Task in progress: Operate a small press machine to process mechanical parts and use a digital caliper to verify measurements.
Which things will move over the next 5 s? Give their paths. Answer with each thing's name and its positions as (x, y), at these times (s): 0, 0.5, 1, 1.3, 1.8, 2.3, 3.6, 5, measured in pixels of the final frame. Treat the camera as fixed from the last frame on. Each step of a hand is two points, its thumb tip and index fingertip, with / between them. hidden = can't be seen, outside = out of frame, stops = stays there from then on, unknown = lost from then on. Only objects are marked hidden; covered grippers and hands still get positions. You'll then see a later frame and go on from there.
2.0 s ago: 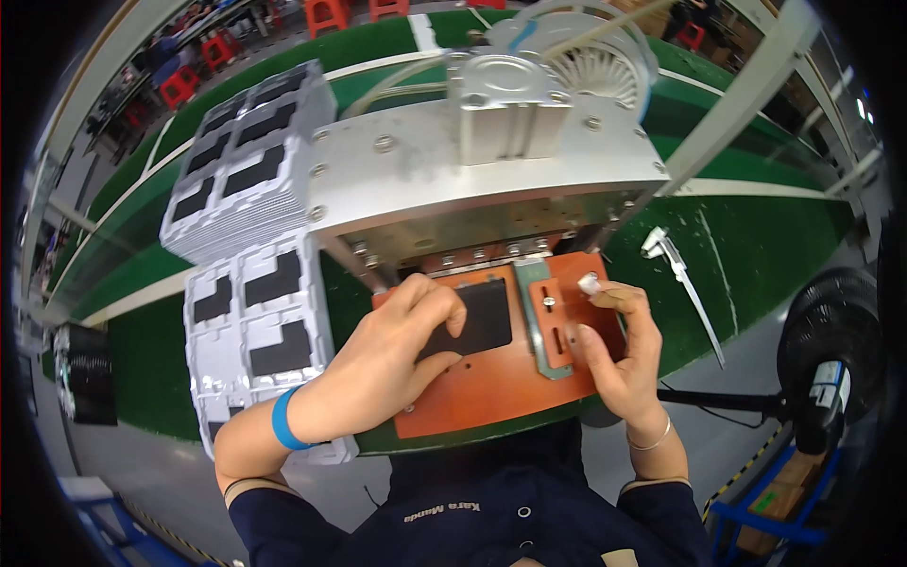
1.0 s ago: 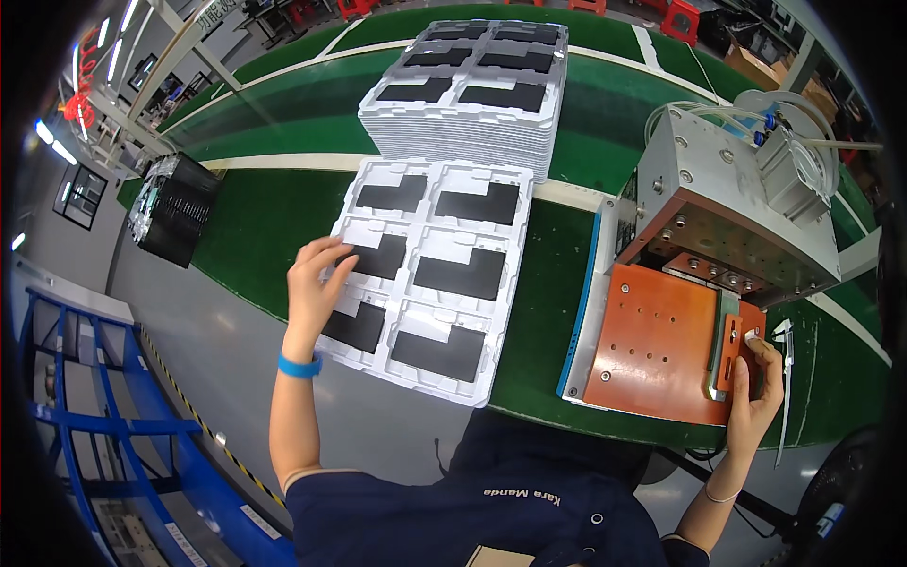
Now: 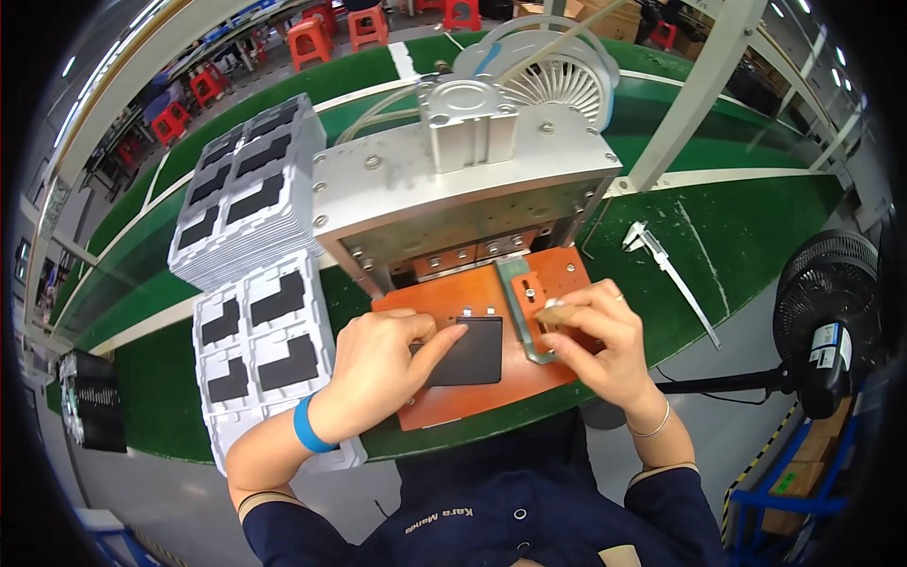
black L-shaped battery cell: (471, 354) (487, 364) (488, 362) (488, 362) (480, 320) (478, 314) (485, 351) (480, 328)
left hand: (450, 342)/(415, 357) (449, 405)/(467, 373) (438, 413)/(470, 375) (439, 413)/(472, 378) (447, 367)/(468, 334) (445, 363)/(465, 331) (456, 374)/(462, 341) (456, 368)/(461, 336)
right hand: (546, 338)/(546, 316) (508, 342)/(498, 331) (522, 335)/(514, 323) (522, 327)/(506, 314) (535, 361)/(525, 326) (528, 382)/(508, 335) (523, 397)/(506, 350) (534, 381)/(518, 337)

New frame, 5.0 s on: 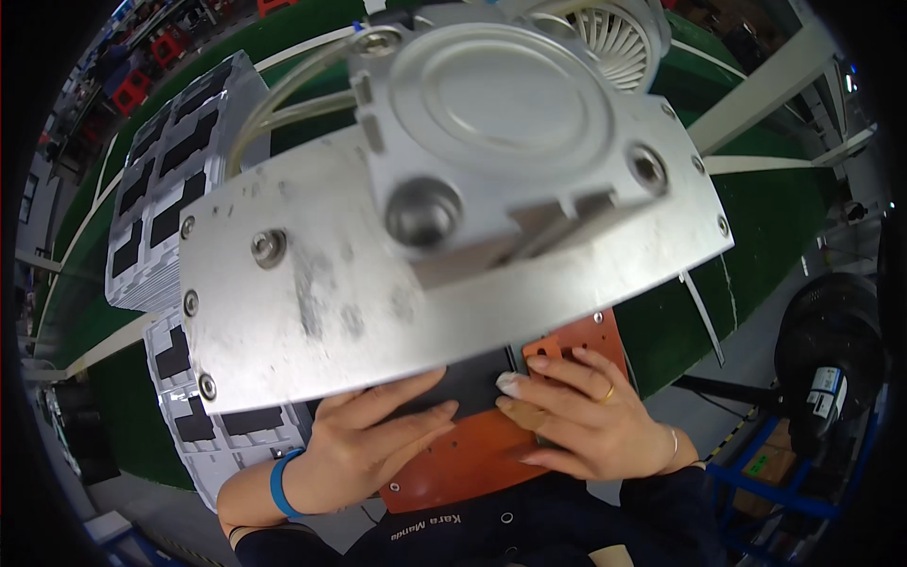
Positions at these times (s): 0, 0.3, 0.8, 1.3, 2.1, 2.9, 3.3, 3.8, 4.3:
black L-shaped battery cell: (471, 386) (475, 364) (464, 391) (429, 494) (432, 441) (420, 454) (418, 453) stops
silver digital caliper: (689, 283) (689, 283) (689, 283) (689, 283) (693, 272) (593, 403) (591, 406) (592, 436) (579, 435)
left hand: (443, 437)/(448, 408) (445, 424)/(447, 400) (433, 432)/(425, 426) (439, 512)/(445, 417) (452, 419)/(439, 397) (445, 434)/(436, 410) (444, 433)/(434, 411) stops
right hand: (536, 450)/(519, 405) (600, 400)/(610, 372) (577, 397)/(595, 368) (512, 505)/(512, 501) (695, 294)/(712, 266) (598, 403)/(631, 365) (595, 399)/(629, 368) (593, 419)/(627, 391) (581, 420)/(612, 386)

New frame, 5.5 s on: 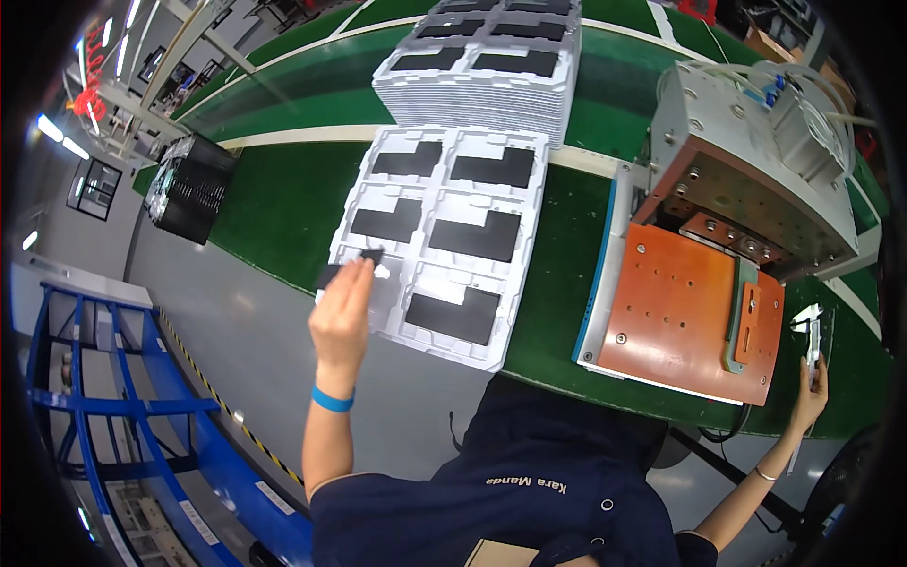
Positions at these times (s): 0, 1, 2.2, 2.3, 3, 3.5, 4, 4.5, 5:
black L-shaped battery cell: (456, 315) (458, 312) (688, 338) (688, 333) (691, 328) (704, 289) (698, 290) (694, 301) (700, 287)
left hand: (362, 281)/(369, 260) (468, 314)/(431, 304) (631, 361)/(672, 342) (630, 361)/(672, 342) (630, 354)/(675, 339) (652, 318)/(690, 299) (651, 321)/(687, 301) (653, 325)/(687, 304) (657, 318)/(689, 300)
right hand: (806, 367)/(818, 356) (795, 359)/(807, 351) (703, 324)/(706, 301) (707, 319)/(715, 291) (735, 331)/(749, 307) (707, 368)/(722, 326) (694, 382)/(710, 327) stops

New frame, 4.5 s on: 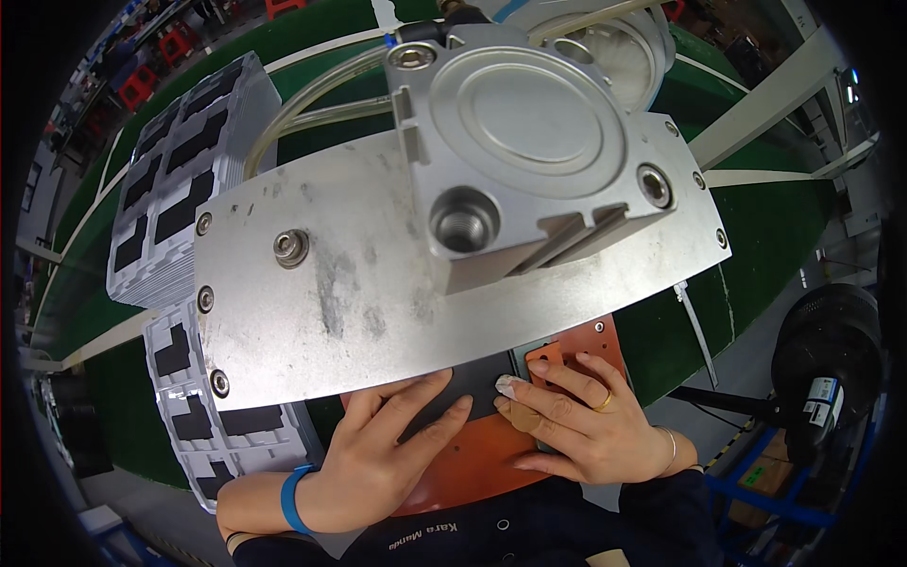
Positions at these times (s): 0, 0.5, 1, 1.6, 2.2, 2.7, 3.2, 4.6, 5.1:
black L-shaped battery cell: (193, 422) (193, 422) (193, 422) (193, 422) (193, 422) (193, 422) (154, 425) (138, 185) (138, 185)
black L-shaped battery cell: (214, 481) (214, 481) (214, 481) (214, 481) (214, 481) (214, 481) (191, 507) (123, 253) (123, 253)
black L-shaped battery cell: (475, 387) (473, 373) (480, 422) (258, 490) (279, 505) (279, 505) (276, 522) (181, 210) (181, 210)
white six-pocket plastic tray: (222, 417) (222, 417) (222, 417) (222, 417) (229, 398) (226, 388) (195, 408) (173, 157) (161, 170)
left hand: (439, 435)/(462, 405) (435, 432)/(461, 403) (438, 439)/(437, 442) (257, 487)/(252, 471) (194, 458)/(180, 450) (165, 452)/(178, 445) (141, 471)/(126, 429) (158, 209)/(140, 191) (190, 328)/(177, 338)
right hand: (519, 461)/(505, 407) (516, 456)/(505, 407) (534, 441)/(552, 371) (452, 496)/(435, 476) (449, 484)/(442, 478) (446, 485)/(439, 480) stops

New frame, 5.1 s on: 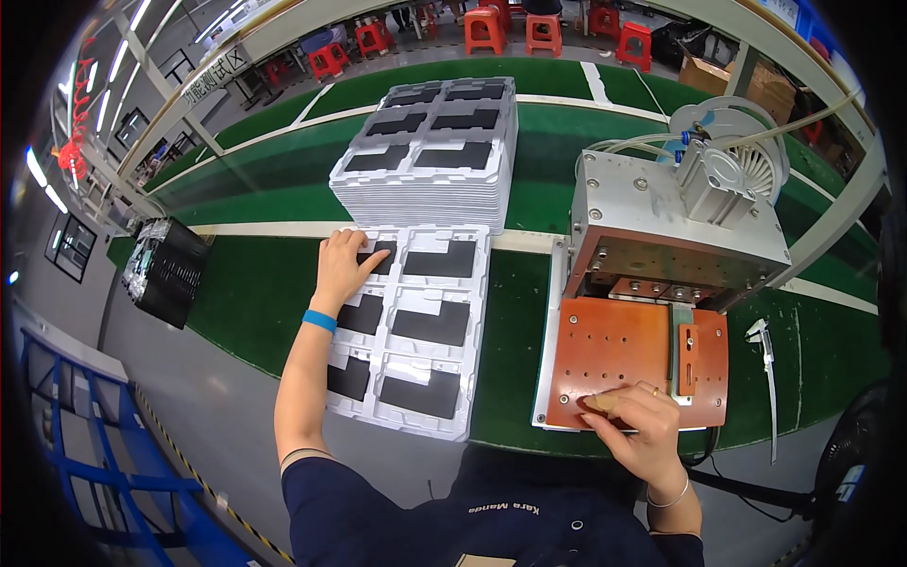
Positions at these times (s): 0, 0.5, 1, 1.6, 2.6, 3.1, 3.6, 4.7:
black L-shaped battery cell: (377, 259) (382, 264) (633, 371) (633, 383) (632, 383) (635, 371) (637, 337) (631, 351)
left hand: (384, 250)/(363, 253) (388, 255)/(368, 281) (609, 376)/(612, 349) (594, 410)/(616, 388) (578, 412)/(616, 390) (583, 401)/(621, 378) (601, 373)/(623, 347) (595, 381)/(627, 356)
right hand: (585, 416)/(591, 405) (679, 429)/(685, 418) (672, 381)/(675, 365) (650, 362)/(648, 346) (665, 363)/(668, 349) (681, 370)/(688, 354) (657, 402)/(661, 365) (643, 412)/(651, 367)

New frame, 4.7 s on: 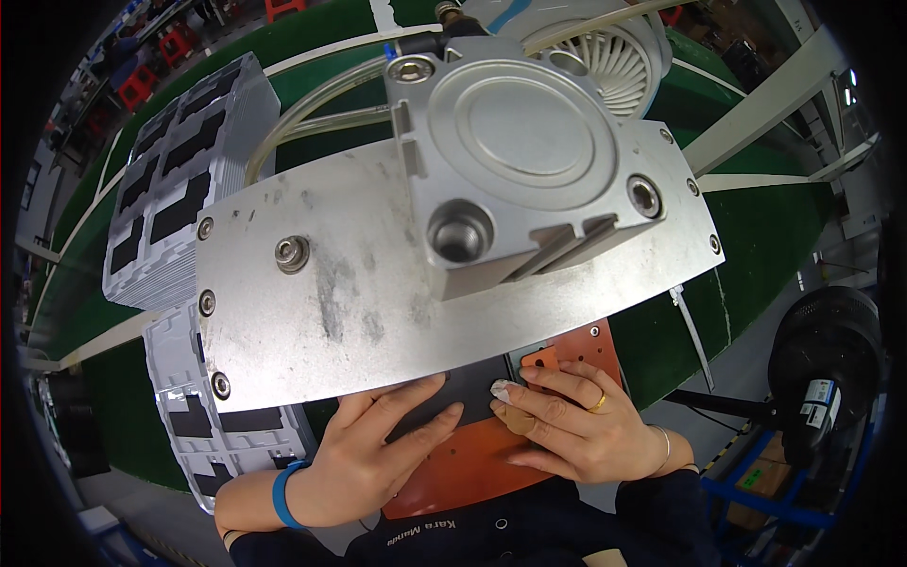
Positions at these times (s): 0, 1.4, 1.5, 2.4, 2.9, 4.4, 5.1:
black L-shaped battery cell: (469, 393) (470, 374) (474, 373) (185, 334) (174, 350) stops
black L-shaped battery cell: (219, 347) (219, 347) (219, 347) (219, 347) (221, 348) (462, 450) (466, 445)
left hand: (436, 438)/(460, 412) (435, 432)/(448, 412) (435, 428)/(439, 411) (174, 338)/(175, 326) (240, 338)/(224, 315) (434, 472)/(450, 448) (423, 468)/(453, 445)
right hand: (512, 458)/(502, 410) (513, 447)/(506, 408) (514, 441)/(510, 407) (535, 409)/(542, 388) (531, 416)/(533, 388) (489, 404)/(477, 382) (539, 412)/(542, 398)

